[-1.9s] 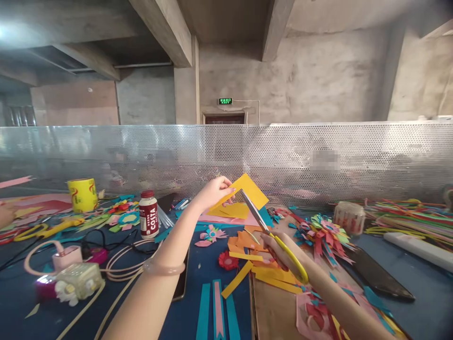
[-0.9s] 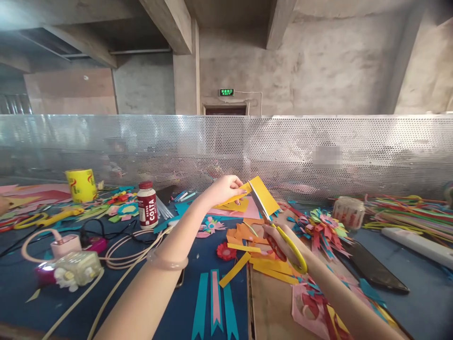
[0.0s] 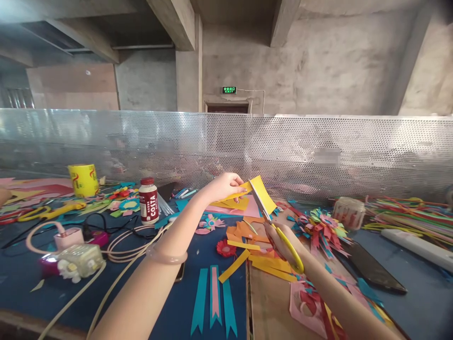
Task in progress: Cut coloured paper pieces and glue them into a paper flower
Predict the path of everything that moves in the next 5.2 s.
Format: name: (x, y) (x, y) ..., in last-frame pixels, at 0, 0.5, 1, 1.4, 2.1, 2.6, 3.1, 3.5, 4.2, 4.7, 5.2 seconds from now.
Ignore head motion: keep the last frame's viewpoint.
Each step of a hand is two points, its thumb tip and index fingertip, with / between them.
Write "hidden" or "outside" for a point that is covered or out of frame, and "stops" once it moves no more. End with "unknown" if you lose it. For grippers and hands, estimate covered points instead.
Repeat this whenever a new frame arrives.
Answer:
yellow and red handled scissors: (271, 224) (270, 224) (272, 223) (286, 213) (297, 248) (308, 235) (311, 235) (305, 236) (311, 232) (301, 237) (289, 230)
small yellow paper sheet: (259, 193) (257, 193) (234, 167) (222, 148) (242, 193) (238, 196) (278, 223) (274, 221) (230, 200) (236, 200) (243, 194)
yellow paper strip: hidden hidden hidden hidden hidden hidden (266, 255) (266, 251) (274, 241) (260, 277) (260, 277)
left hand: (248, 191)/(244, 190) (248, 192)/(243, 191) (228, 170)/(226, 171) (217, 155)/(214, 155) (241, 196)/(239, 196) (241, 201)/(241, 200) (280, 232)/(280, 229) (275, 228)/(277, 228) (231, 206)/(235, 207) (240, 206)/(243, 211) (242, 202)/(246, 203)
right hand: (264, 223)/(273, 239) (263, 223)/(271, 239) (264, 227)/(272, 235) (273, 209)/(282, 237) (292, 263)/(281, 263) (291, 236)/(291, 240) (288, 233)/(291, 230) (286, 237)/(292, 234) (293, 230)/(300, 238) (285, 240)/(289, 246) (295, 240)/(295, 230)

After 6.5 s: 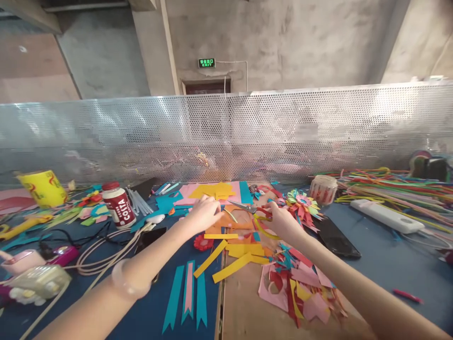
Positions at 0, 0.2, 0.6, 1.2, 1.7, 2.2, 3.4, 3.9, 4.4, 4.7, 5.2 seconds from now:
yellow and red handled scissors: (258, 213) (252, 224) (251, 226) stops
yellow paper strip: (211, 258) (211, 258) (211, 258) (211, 258) (211, 258) (211, 258) (211, 258) (209, 254) (217, 240) (214, 233) (210, 214)
thin yellow paper strip: (221, 236) (221, 236) (221, 236) (221, 236) (221, 236) (221, 236) (218, 229) (201, 210) (209, 224) (216, 205) hidden
bunch of yellow paper strips: (246, 252) (246, 252) (246, 252) (246, 252) (246, 252) (246, 252) (246, 252) (246, 252) (246, 252) (246, 252) (236, 251)
left hand: (222, 213)/(219, 214) (226, 238)/(221, 232) (243, 260)/(244, 219) (216, 243)/(218, 248) (224, 264)/(225, 256) (219, 227)/(212, 235) (221, 231)/(220, 234) (204, 214)/(202, 211) (215, 222)/(215, 225) (221, 226)/(225, 227) (212, 218)/(214, 217)
right hand: (263, 220)/(266, 210) (257, 224)/(260, 215) (248, 243)/(245, 240) (216, 263)/(206, 264) (192, 323)/(188, 294) unknown

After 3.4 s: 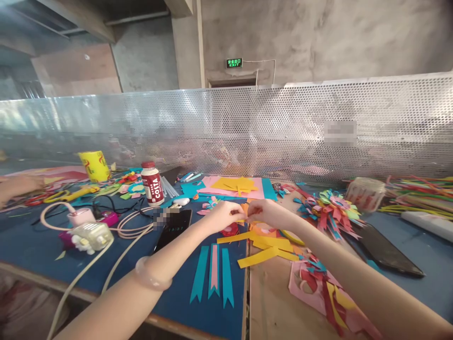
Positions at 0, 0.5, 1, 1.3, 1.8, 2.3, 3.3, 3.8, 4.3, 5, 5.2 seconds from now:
yellow paper strip: (234, 238) (234, 238) (245, 223) (245, 215) (238, 197) (242, 199) (258, 210) (258, 207) (261, 208) (266, 223) (263, 218)
thin yellow paper strip: (246, 213) (228, 193) (238, 205) (245, 189) hidden hidden hidden hidden hidden hidden hidden
yellow paper strip: (258, 257) (258, 257) (258, 257) (258, 257) (255, 259) (255, 256) (260, 222) (257, 216) (259, 215) (265, 231) (262, 225)
bunch of yellow paper strips: (273, 246) (273, 246) (273, 246) (273, 246) (262, 240) (261, 247) (259, 219) (257, 212) (259, 212) (268, 234) (265, 228)
left hand: (247, 217)/(245, 220) (230, 198)/(227, 196) (242, 207)/(241, 210) (250, 210)/(253, 212) (238, 203)/(240, 203) (242, 207)/(243, 209) (260, 210)/(264, 204) (257, 211)/(260, 204) (260, 213)/(267, 211) (274, 232)/(285, 224) (268, 233)/(279, 233)
right hand: (248, 218)/(249, 218) (248, 232)/(247, 225) (256, 204)/(251, 192) (254, 197)/(252, 186) (262, 254)/(261, 231) (267, 257)/(264, 245) (262, 207)/(257, 210) (260, 210)/(253, 203) unknown

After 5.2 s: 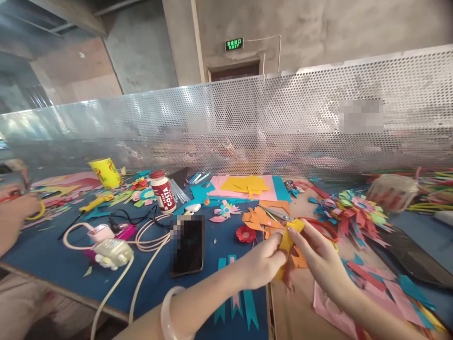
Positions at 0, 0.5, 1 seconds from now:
yellow paper strip: (287, 244) (224, 206) (218, 222)
yellow paper strip: (286, 249) (224, 206) (220, 222)
bunch of yellow paper strips: (287, 247) (224, 205) (219, 221)
left hand: (291, 254)/(302, 251) (235, 208)/(235, 210) (226, 224)/(222, 224)
right hand: (290, 232)/(286, 236) (282, 241)/(274, 232) (279, 250)/(270, 249)

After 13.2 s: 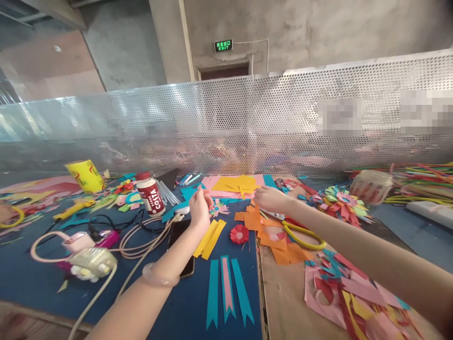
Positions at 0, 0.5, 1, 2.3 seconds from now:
left hand: (202, 188)/(209, 193) (190, 187)/(197, 189) (191, 186)/(199, 189) (192, 190)/(199, 191)
right hand: (259, 202)/(258, 203) (258, 193)/(259, 189) (257, 190)/(258, 186) (248, 182)/(248, 184)

